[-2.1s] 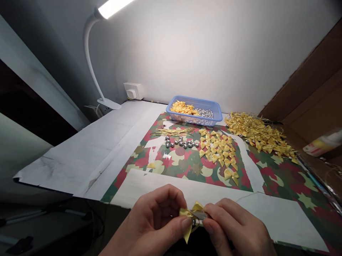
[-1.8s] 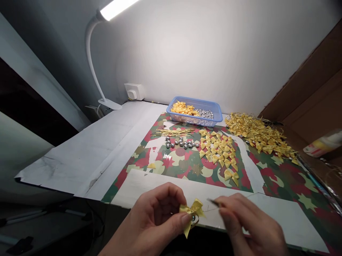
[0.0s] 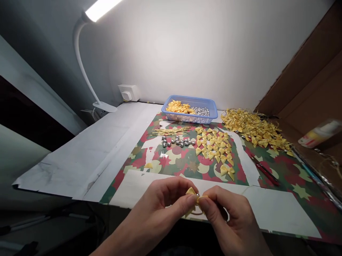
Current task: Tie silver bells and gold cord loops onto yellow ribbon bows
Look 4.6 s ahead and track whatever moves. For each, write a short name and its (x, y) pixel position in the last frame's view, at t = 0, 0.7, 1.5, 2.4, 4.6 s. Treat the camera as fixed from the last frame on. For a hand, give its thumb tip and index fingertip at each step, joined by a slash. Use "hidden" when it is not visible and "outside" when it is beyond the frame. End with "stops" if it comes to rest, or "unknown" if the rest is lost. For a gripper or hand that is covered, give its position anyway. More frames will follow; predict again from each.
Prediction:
yellow ribbon bow with silver bell and gold loop: (193, 197) (192, 190) (187, 192) (189, 198) (180, 207)
left hand: (201, 193)/(200, 199) (184, 200)/(187, 203) (190, 183)/(181, 196) (198, 197)/(192, 208) unknown
right hand: (205, 196)/(205, 211) (195, 201)/(203, 226) (203, 189)/(191, 178) (198, 192)/(195, 189) (196, 207)/(186, 208)

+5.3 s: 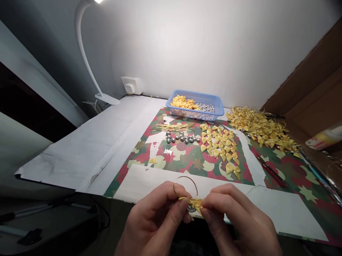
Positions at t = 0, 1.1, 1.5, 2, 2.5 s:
yellow ribbon bow with silver bell and gold loop: (193, 203) (194, 211) (187, 209) (189, 213) (185, 208)
left hand: (188, 199)/(192, 208) (188, 206)/(193, 220) (191, 196)/(193, 210) (202, 213)/(194, 205) (200, 213)/(193, 200)
right hand: (205, 206)/(200, 213) (206, 201)/(200, 214) (199, 207)/(193, 204) (209, 197)/(203, 193) (200, 221)/(199, 213)

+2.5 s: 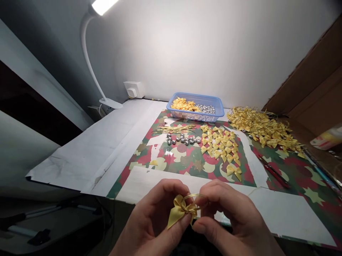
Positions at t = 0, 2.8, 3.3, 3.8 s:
thin yellow thread: (253, 191) (253, 191) (227, 213) hidden
right hand: (198, 223)/(197, 215) (284, 165)/(280, 164) (258, 179)/(258, 183) (271, 215)/(265, 229)

